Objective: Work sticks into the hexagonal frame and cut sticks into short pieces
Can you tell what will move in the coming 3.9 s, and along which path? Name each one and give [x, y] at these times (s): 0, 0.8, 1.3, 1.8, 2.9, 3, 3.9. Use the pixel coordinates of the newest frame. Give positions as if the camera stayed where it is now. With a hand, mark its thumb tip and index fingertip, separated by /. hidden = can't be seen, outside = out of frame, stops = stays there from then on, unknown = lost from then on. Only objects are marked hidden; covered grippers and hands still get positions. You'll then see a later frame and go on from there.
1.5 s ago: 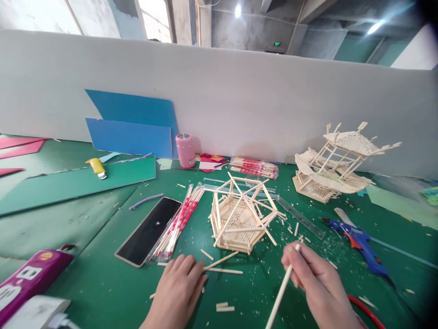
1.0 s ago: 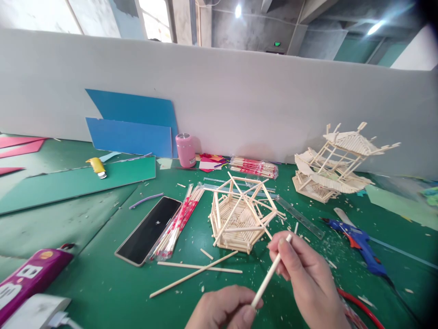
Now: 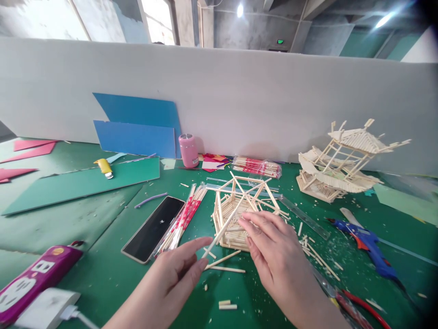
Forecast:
long wooden stick: [207, 252] [210, 250] [210, 251] [209, 250] [211, 246] [211, 246] [191, 286]
left hand: [207, 259]/[212, 245] [211, 258]/[220, 241] [210, 259]/[219, 239] [214, 255]/[216, 241] [216, 254]/[222, 257] [216, 254]/[223, 253] [215, 258]/[214, 266]
right hand: [252, 237]/[237, 222] [239, 244]/[233, 248] [241, 247]/[233, 252] [241, 247]/[235, 253] [239, 218]/[229, 222] [236, 218]/[231, 224] [232, 220]/[227, 223]

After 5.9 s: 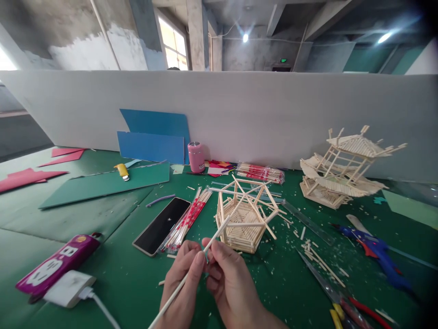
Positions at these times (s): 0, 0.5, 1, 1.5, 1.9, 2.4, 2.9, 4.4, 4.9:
long wooden stick: [194, 267] [199, 260] [206, 253] [200, 262] [193, 265] [195, 230] [205, 215] hidden [175, 233]
hexagonal wooden stick frame: [245, 217] [245, 217] [245, 217] [245, 217] [245, 217] [245, 217] [245, 216] [248, 208] [248, 208]
left hand: [205, 253]/[206, 278] [224, 297]/[224, 298] unknown
right hand: [216, 240]/[206, 242] [214, 239]/[205, 245] [213, 240]/[204, 249] [214, 239]/[207, 263] [213, 240]/[206, 262] [233, 238]/[230, 236] [257, 239]/[257, 229] [213, 224]/[202, 222] [207, 241]/[207, 264]

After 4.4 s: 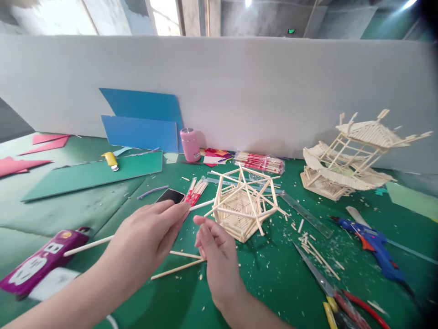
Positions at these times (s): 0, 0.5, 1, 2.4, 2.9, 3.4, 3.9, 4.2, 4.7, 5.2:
long wooden stick: hidden [160, 236] [170, 232] [174, 235] [173, 234] [174, 233] [172, 234] stops
right hand: [203, 225]/[192, 221] [197, 243]/[197, 267] [201, 241]/[197, 259] [219, 208]/[216, 208] [219, 209]/[217, 206] [219, 209]/[217, 205] [219, 207]/[217, 205] [217, 212]/[215, 205] [219, 210]/[216, 204] [218, 204]/[216, 207]

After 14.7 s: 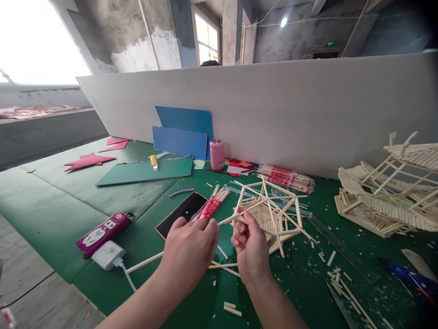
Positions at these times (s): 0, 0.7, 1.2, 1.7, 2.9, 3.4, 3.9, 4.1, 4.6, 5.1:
right hand: [246, 211]/[238, 211] [246, 210]/[238, 210] [246, 210]/[238, 211] [245, 210]/[238, 211] [238, 208]/[236, 219] [238, 209]/[237, 221] [238, 208]/[238, 221] stops

